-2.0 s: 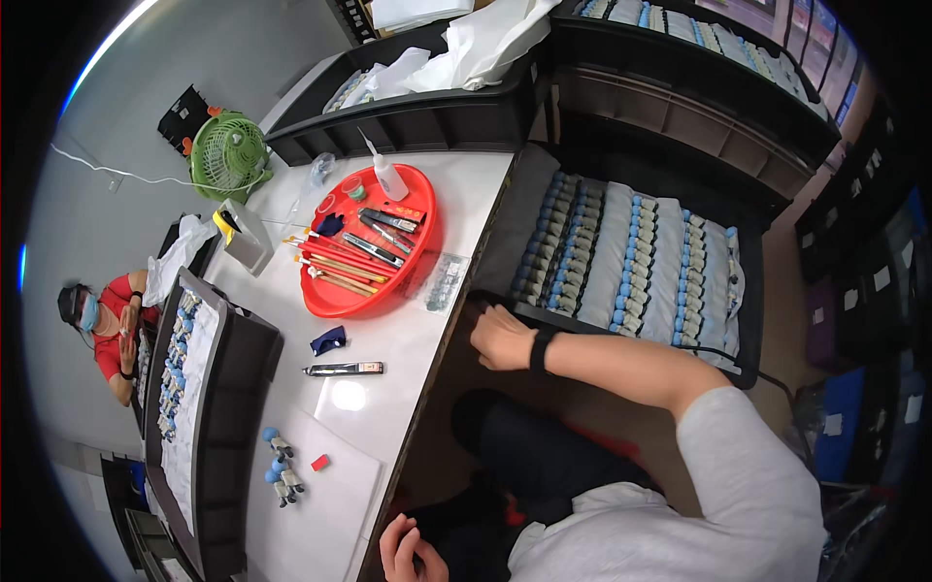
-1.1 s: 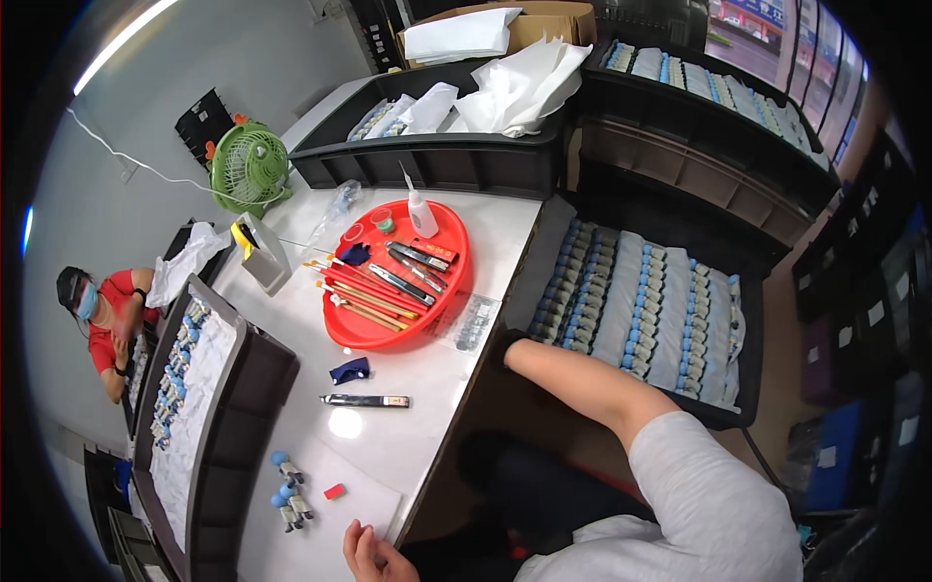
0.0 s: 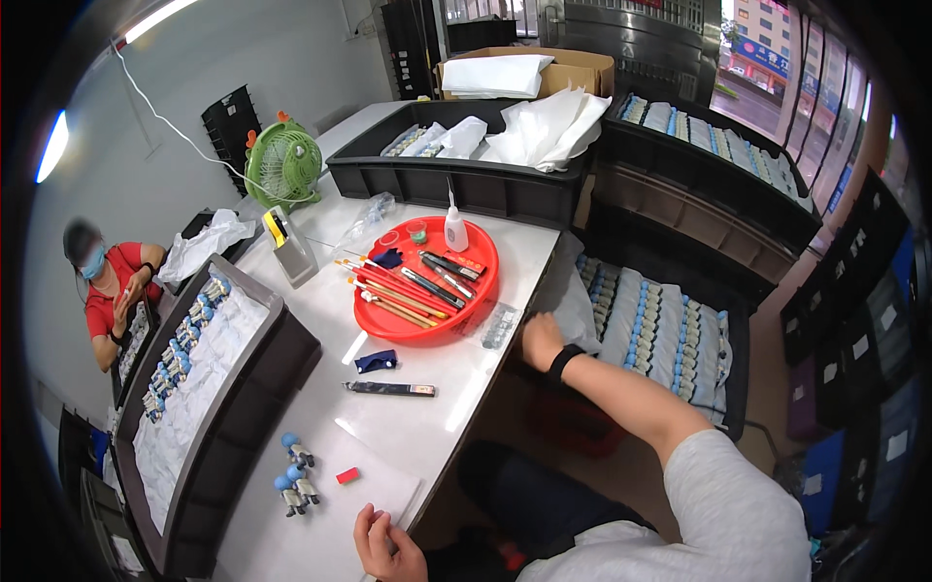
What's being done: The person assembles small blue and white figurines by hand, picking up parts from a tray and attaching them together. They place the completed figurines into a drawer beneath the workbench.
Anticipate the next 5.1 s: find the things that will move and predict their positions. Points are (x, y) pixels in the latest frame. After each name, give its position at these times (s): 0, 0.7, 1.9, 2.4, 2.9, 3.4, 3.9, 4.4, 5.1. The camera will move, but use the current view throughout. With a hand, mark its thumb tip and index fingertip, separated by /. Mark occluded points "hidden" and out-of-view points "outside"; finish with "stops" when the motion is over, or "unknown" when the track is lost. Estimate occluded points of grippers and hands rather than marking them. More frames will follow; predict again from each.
smooth white liner sheet: (568, 303) (635, 306) (662, 325) (675, 334) (674, 331) (661, 327) (652, 318) (654, 324) (642, 327)
left hand: (384, 526)/(382, 515) (391, 520)/(390, 512) (393, 512)/(377, 501) (391, 514)/(374, 499) (390, 514)/(372, 499) (391, 508)/(375, 494) (394, 504)/(377, 492) (388, 505)/(373, 494) (402, 504)/(382, 489)
right hand: (526, 342)/(527, 338) (710, 371)/(717, 367) (597, 245)/(597, 254) (618, 265)/(613, 274) (608, 269)/(607, 278) (604, 282)/(608, 295) (591, 314)/(596, 329) (569, 337)/(577, 347) (551, 345)/(550, 329)

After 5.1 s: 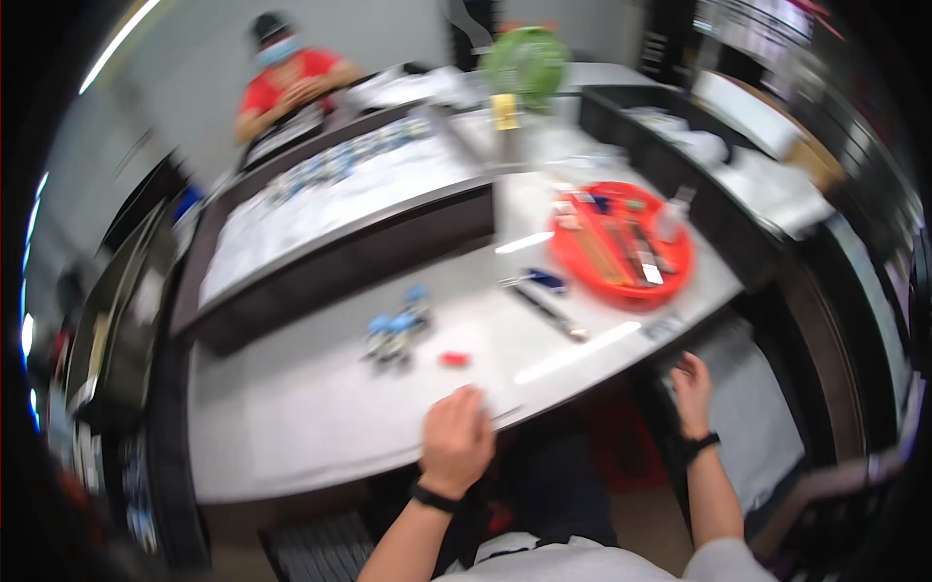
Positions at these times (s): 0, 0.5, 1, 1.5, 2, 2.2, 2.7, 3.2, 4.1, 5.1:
blue and white figurine: (376, 339) (381, 347) (386, 354) (419, 400) (419, 400) (423, 400) (416, 409) (581, 387) hidden hidden
left hand: (480, 415)/(478, 390) (404, 338)/(409, 322) (380, 349)/(383, 332) (390, 393)/(406, 374) (401, 402)/(398, 376) (401, 402)/(403, 377) (399, 400)/(408, 385) (377, 402)/(375, 379) (391, 404)/(390, 391) (432, 404)/(433, 388)
right hand: (676, 370)/(682, 357) (443, 413)/(437, 404) (428, 416)/(426, 382) (433, 415)/(423, 393) (431, 431)/(432, 381) (431, 430)/(434, 379) (441, 401)/(430, 385) (594, 398)/(591, 371) (674, 408)/(675, 406) (517, 354)/(520, 339)

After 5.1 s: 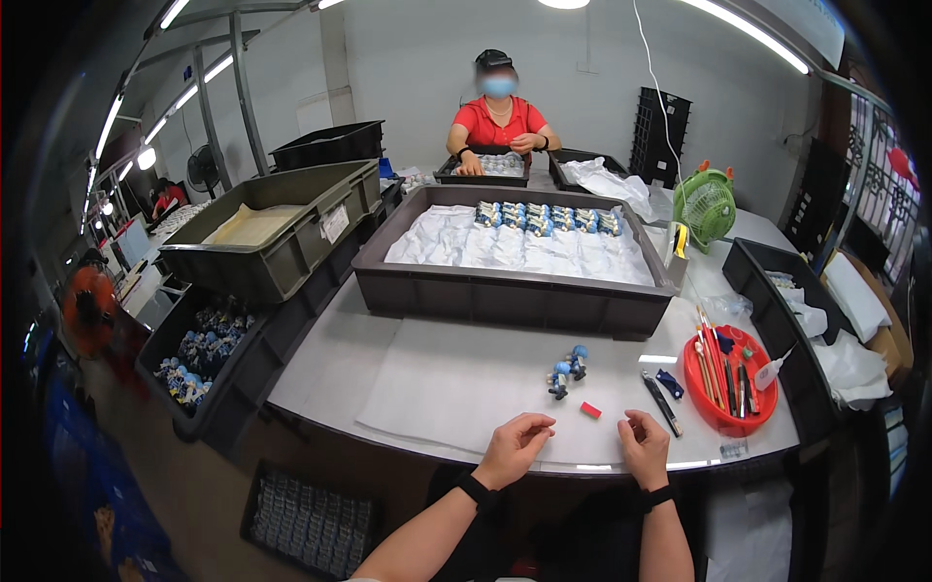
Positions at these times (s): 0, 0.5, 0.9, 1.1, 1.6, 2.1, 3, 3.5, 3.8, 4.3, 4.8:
bunch of four blue and white figurines: (489, 214) (489, 214) (489, 214) (489, 214) (490, 222) (481, 186) (520, 381) (519, 373) stops
bunch of three blue and white figurines: (514, 215) (514, 215) (514, 215) (514, 215) (514, 215) (514, 215) (514, 215) (514, 215) (514, 232) (517, 229) (460, 285)
left hand: (546, 434)/(552, 423) (510, 344)/(522, 327) (487, 230)/(491, 205) (482, 247)/(496, 216) (474, 245)/(492, 222) (471, 203)/(479, 176) (517, 421)/(525, 359) (505, 246)/(520, 218) (505, 248)/(522, 221) (512, 243)/(523, 207) (445, 293)/(497, 265)
right hand: (623, 425)/(629, 416) (622, 441)/(627, 430) (626, 450)/(624, 443) (623, 457)/(620, 451) (618, 472)/(618, 461) (612, 461)/(617, 445) (623, 393)/(635, 377) (631, 441)/(640, 430) (631, 447)/(641, 434) (632, 446)/(644, 431) (634, 440)/(644, 428)

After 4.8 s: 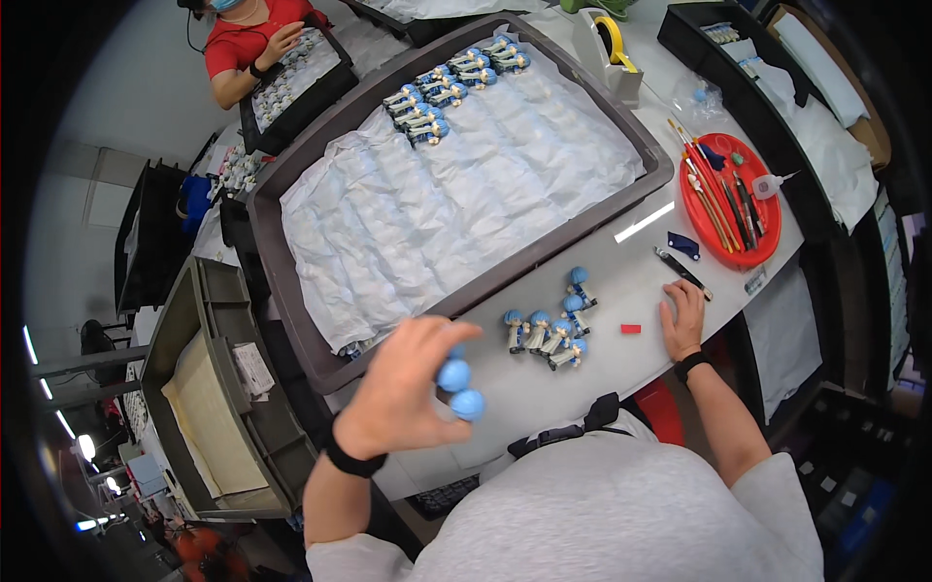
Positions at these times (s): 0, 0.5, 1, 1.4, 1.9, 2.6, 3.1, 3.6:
bunch of three blue and white figurines: (456, 378) (495, 363) (485, 355) stops
bunch of four blue and white figurines: (417, 116) (417, 116) (415, 117) (417, 118) (416, 120) (416, 118) (417, 111) (399, 138)
left hand: (460, 410)/(476, 332) (529, 394)/(508, 335) (432, 153)/(414, 97) (427, 155)/(417, 100) (426, 155)/(413, 102) (426, 150)/(421, 112) (424, 140)/(417, 119) (422, 189)/(418, 147)

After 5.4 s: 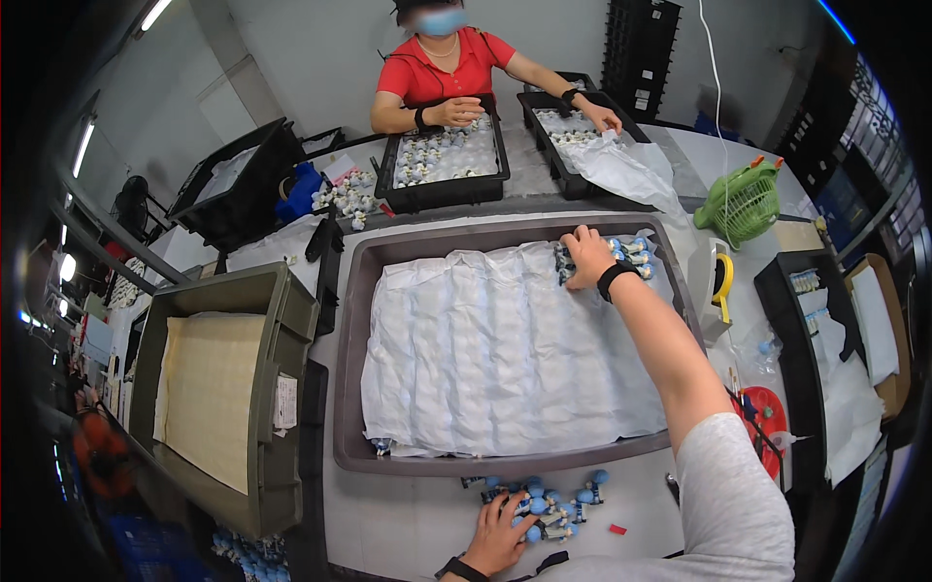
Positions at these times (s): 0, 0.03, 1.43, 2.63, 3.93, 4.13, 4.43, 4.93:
handful of blue and white figurines: (577, 258) (577, 257) (466, 527) hidden hidden hidden hidden hidden
small bunch of blue and white figurines: (638, 255) (638, 255) (638, 255) (617, 255) (626, 262) (640, 260) (603, 483) (563, 529)
left hand: (523, 542)/(539, 517) (523, 542)/(540, 517) (489, 557)/(440, 508) (500, 538)/(476, 497) (502, 569)/(455, 512) (496, 570)/(462, 508) (493, 570)/(478, 513) (492, 576)/(486, 522)
right hand: (573, 285)/(566, 241) (573, 285)/(566, 241) (473, 537)/(445, 509) (615, 278)/(603, 231) (633, 276)/(620, 247) (642, 274)/(638, 242) (619, 495)/(598, 458) (548, 486)/(546, 454)

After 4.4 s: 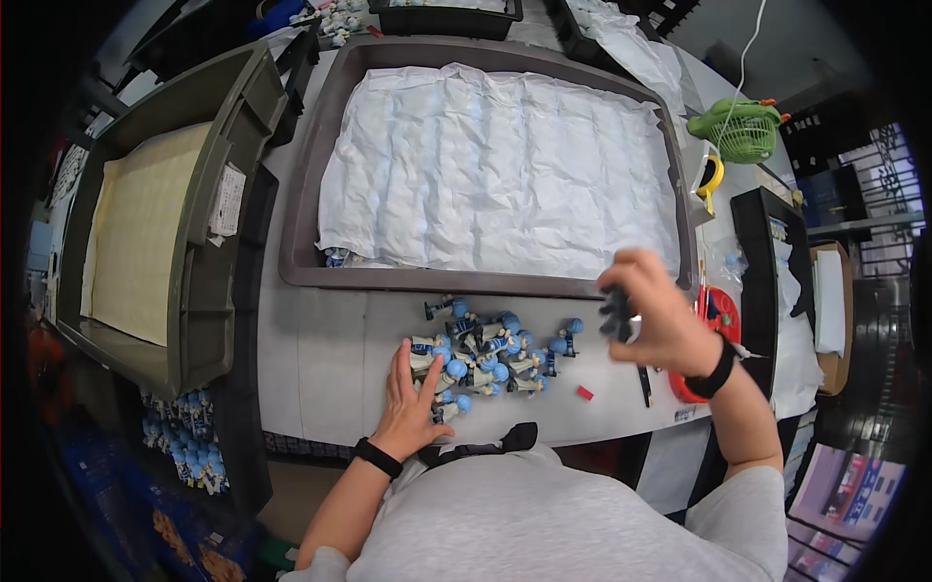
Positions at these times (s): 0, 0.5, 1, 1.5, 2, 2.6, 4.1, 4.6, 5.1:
small bunch of blue and white figurines: (617, 313) (552, 375) hidden hidden hidden hidden hidden hidden hidden
wrinkled white tissue sheet: (495, 175) (495, 175) (510, 174) (545, 179) (764, 151) (784, 319) (799, 333) stops
left hand: (449, 433)/(441, 355) (446, 441)/(448, 368) (426, 437)/(390, 372) (403, 411)/(396, 353) (447, 389)/(448, 342) (519, 338)/(550, 289) (452, 369)/(453, 357) (406, 431)/(399, 415) (518, 469)/(529, 464)
right hand: (619, 339)/(607, 287) (541, 317)/(540, 279) (520, 138)/(519, 117) (562, 84)/(548, 77) (828, 184)/(823, 172) (784, 380)/(787, 372) (682, 408)/(668, 409) (656, 418)/(647, 415) (657, 404)/(648, 400)

